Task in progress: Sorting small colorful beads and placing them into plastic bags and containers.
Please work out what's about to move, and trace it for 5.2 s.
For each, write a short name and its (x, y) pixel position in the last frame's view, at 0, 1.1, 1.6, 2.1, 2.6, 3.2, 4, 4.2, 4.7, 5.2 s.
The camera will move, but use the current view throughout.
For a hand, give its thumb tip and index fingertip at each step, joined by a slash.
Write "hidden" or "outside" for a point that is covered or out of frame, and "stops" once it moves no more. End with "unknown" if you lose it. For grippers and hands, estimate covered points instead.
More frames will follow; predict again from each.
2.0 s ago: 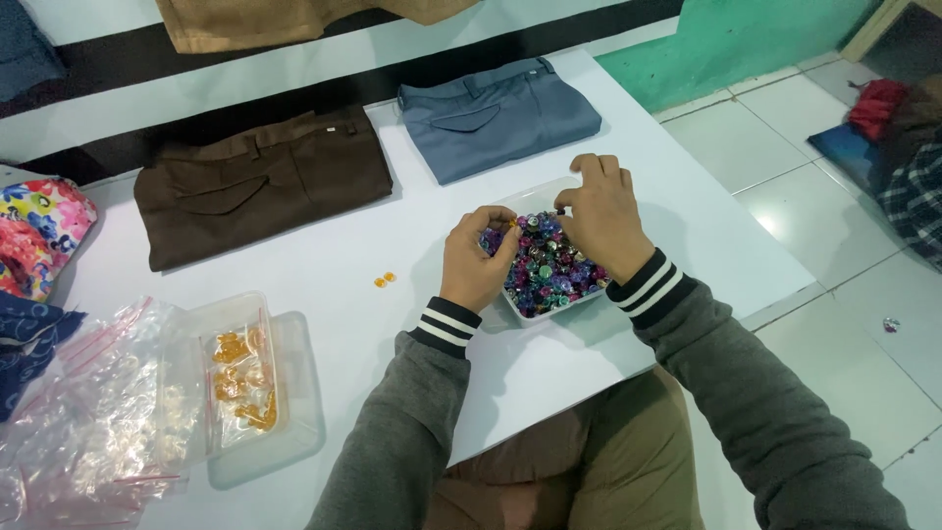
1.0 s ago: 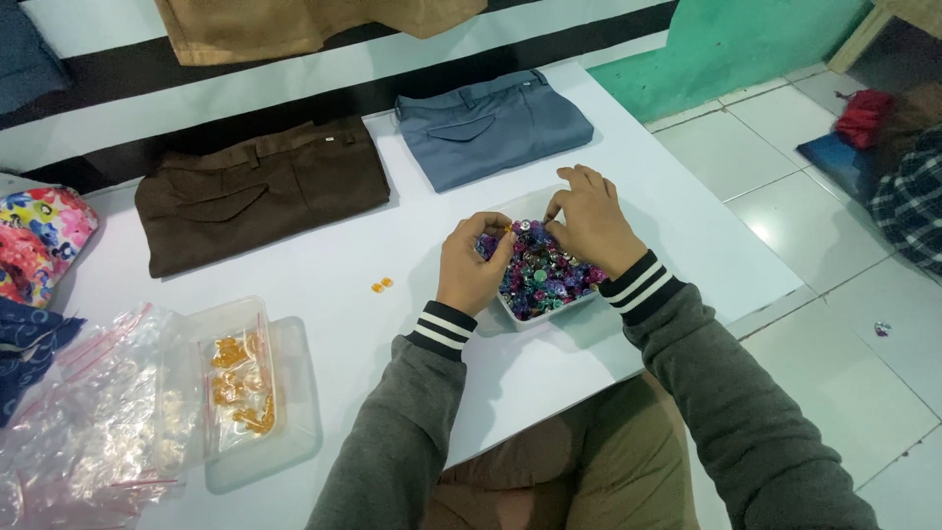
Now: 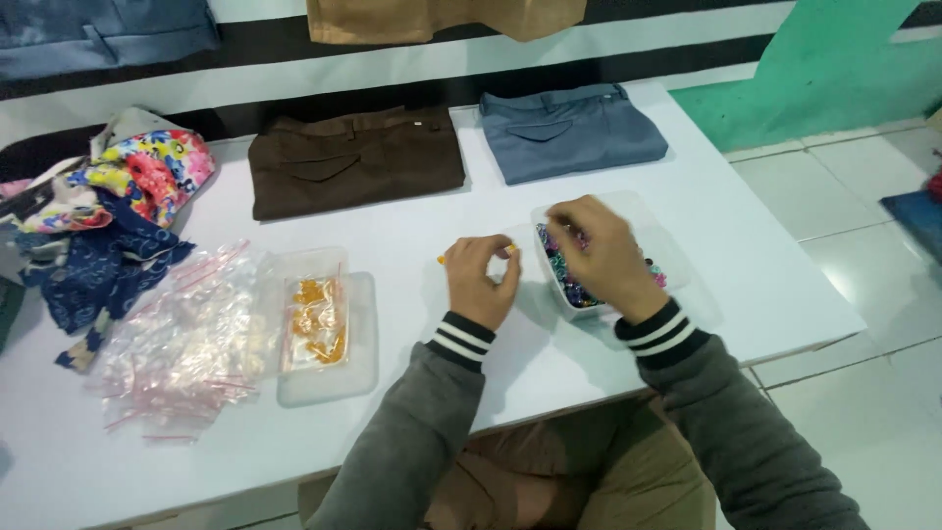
orange bead: (509, 250) (438, 284) (458, 272) stops
orange bead: hidden (449, 280) (470, 269) stops
left hand: (514, 251)/(511, 242) (438, 287)/(433, 283) (468, 328)/(462, 335) (582, 377)/(582, 368) (582, 269)/(580, 224) (555, 233)/(573, 199) (548, 235)/(562, 200) stops
right hand: (548, 228)/(545, 220) (468, 279)/(463, 267) (481, 313)/(483, 310) (602, 386)/(594, 371) (615, 292)/(616, 233) (615, 235)/(616, 216) (577, 281)/(578, 269) (591, 265)/(594, 254) (622, 237)/(616, 225) (640, 240)/(626, 229)

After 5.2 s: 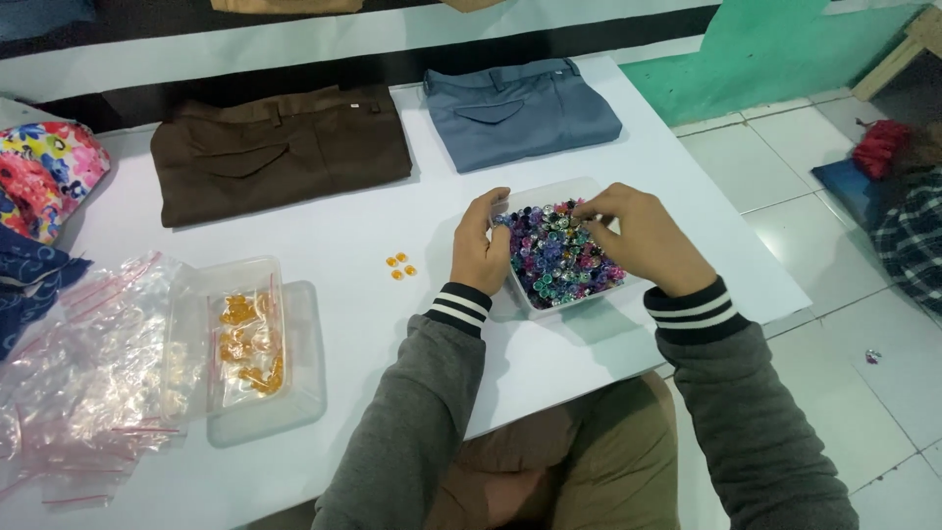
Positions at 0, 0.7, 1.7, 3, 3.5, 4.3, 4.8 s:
orange bead: hidden hidden hidden (484, 240) (407, 293) (400, 287) (419, 285)
left hand: (498, 228)/(508, 186) (519, 230)/(516, 197) (534, 226)/(534, 216) (471, 252)/(471, 241) (398, 303)/(395, 289) (388, 297)/(386, 283) (429, 331)/(410, 305)
right hand: (592, 229)/(577, 216) (573, 240)/(573, 231) (592, 203)/(592, 194) (479, 247)/(479, 235) (419, 303)/(415, 294) (407, 296)/(399, 276) (437, 314)/(437, 286)

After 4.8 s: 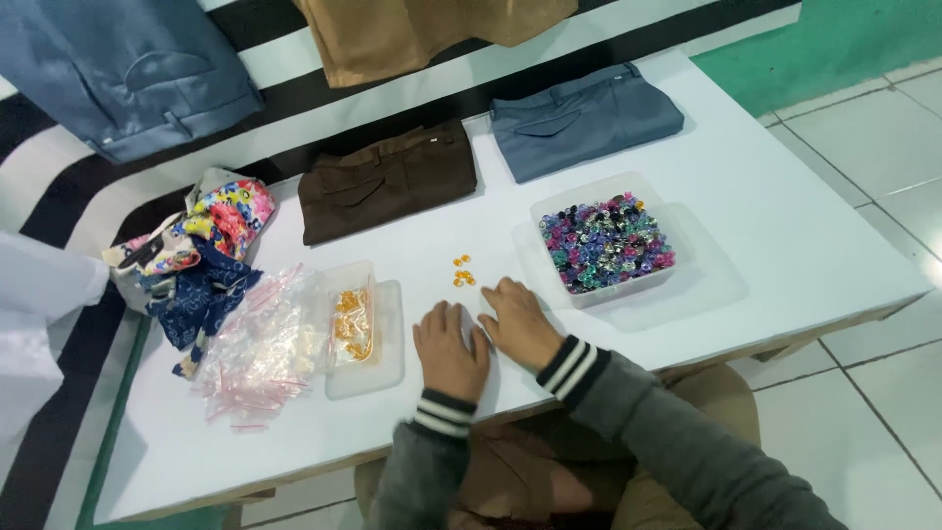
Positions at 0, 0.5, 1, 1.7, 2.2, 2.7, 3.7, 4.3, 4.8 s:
left hand: (475, 330)/(460, 308) (557, 298)/(549, 281) (608, 241)/(605, 231) (576, 243)/(579, 236) (578, 245)/(581, 240) (567, 255)/(577, 246) (562, 243)/(572, 229) (565, 242)/(569, 227) (554, 233)/(557, 219)
right hand: (482, 315)/(483, 292) (574, 270)/(574, 253) (662, 197)/(647, 194) (693, 193)/(661, 207) (704, 192)/(681, 203) (589, 276)/(582, 251) (588, 238)/(588, 228) (596, 209)/(583, 211) (581, 247)/(569, 228)

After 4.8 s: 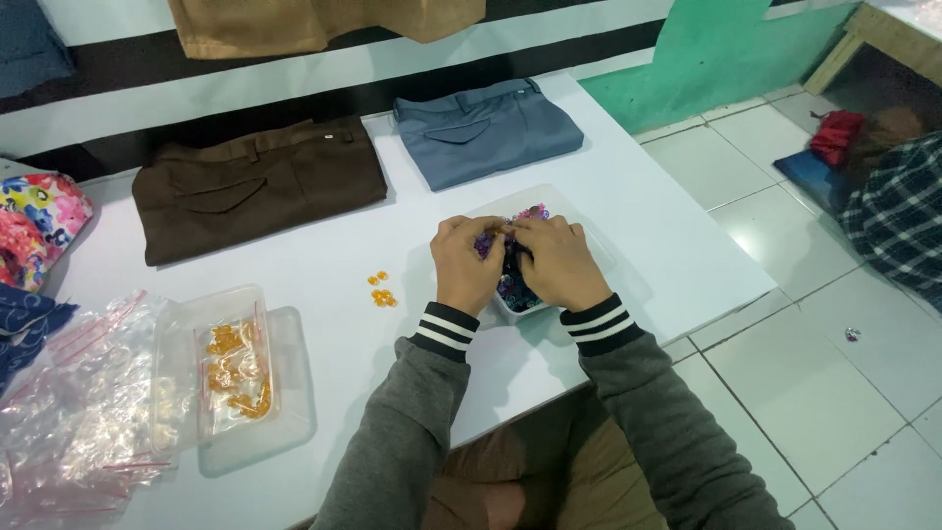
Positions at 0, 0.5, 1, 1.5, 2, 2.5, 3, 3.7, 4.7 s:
orange bead: hidden hidden hidden hidden hidden hidden (419, 328) (381, 313) (381, 313)
left hand: (499, 239)/(502, 224) (499, 248)/(506, 240) (516, 238)/(523, 235) (502, 231)/(507, 228) (527, 217)/(533, 215) (512, 235)/(514, 225) (386, 350)/(385, 327) (371, 339)/(367, 305) (394, 414)/(360, 383)
right hand: (525, 254)/(510, 233) (541, 249)/(523, 238) (563, 233)/(551, 199) (552, 235)/(540, 215) (551, 235)/(543, 219) (524, 237)/(515, 226) (416, 338)/(418, 331) (407, 326)/(400, 301) (409, 388)/(404, 351)

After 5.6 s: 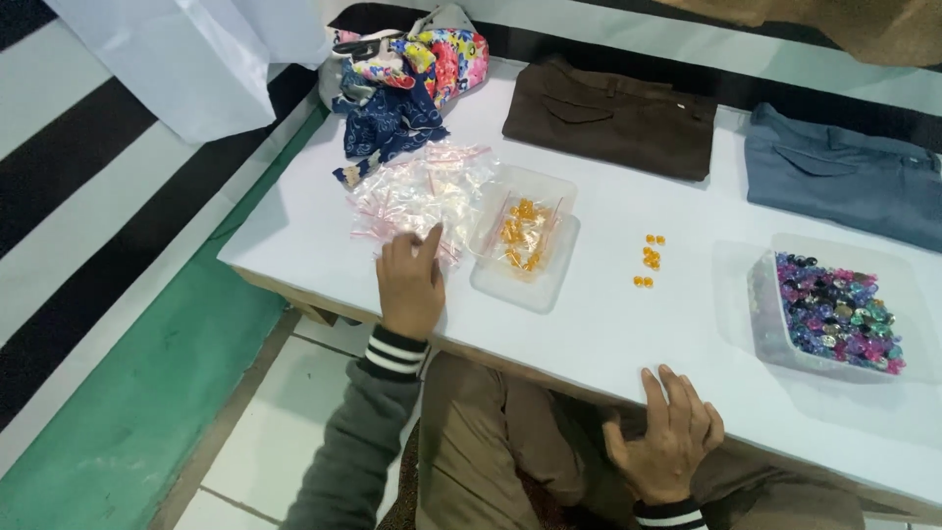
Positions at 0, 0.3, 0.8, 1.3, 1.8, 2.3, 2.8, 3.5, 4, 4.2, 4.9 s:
small clear zip bag: hidden (435, 233) (500, 226) (709, 191) (698, 191) (694, 193) (690, 201) (696, 201) (690, 222) (684, 224) (680, 232)
left hand: (431, 267)/(438, 226) (437, 248)/(442, 237) (500, 221)/(502, 208) (697, 219)/(702, 217) (691, 224)/(697, 221) (696, 232)/(698, 233) (697, 233)/(692, 235) (685, 234)/(700, 204) (678, 256)/(702, 207) (678, 257)/(698, 205) (680, 255)/(692, 204)
right hand: (615, 415)/(646, 372) (616, 414)/(646, 373) (635, 421)/(661, 385) (712, 209)/(707, 209) (713, 216)/(699, 218) (710, 221)/(691, 228) (709, 221)/(696, 229) (704, 224)/(691, 226) (707, 232)/(712, 208) (695, 237)/(702, 210) (704, 232)/(711, 210)

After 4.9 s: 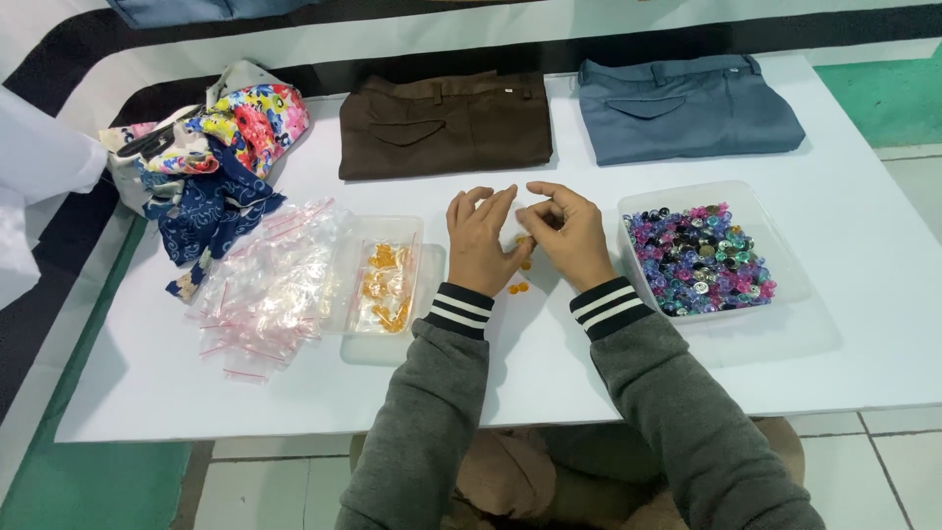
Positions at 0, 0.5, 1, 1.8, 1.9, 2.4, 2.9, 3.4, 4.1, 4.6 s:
orange bead: hidden hidden hidden (534, 195) (526, 196) (513, 217) hidden hidden hidden hidden
left hand: (527, 238)/(515, 186) (530, 241)/(521, 191) (525, 222)/(502, 181) (526, 230)/(499, 187) (531, 230)/(504, 187) (523, 230)/(505, 184) (537, 243)/(530, 215) (529, 235)/(518, 231) (524, 242)/(514, 191) (522, 223)/(498, 184)
right hand: (531, 213)/(529, 189) (535, 214)/(528, 202) (539, 208)/(530, 198) (534, 199)/(530, 189) (527, 201)/(523, 190) (531, 204)/(520, 193) (525, 222)/(530, 189) (533, 209)/(527, 186) (527, 210)/(521, 219) (540, 241)/(529, 232)

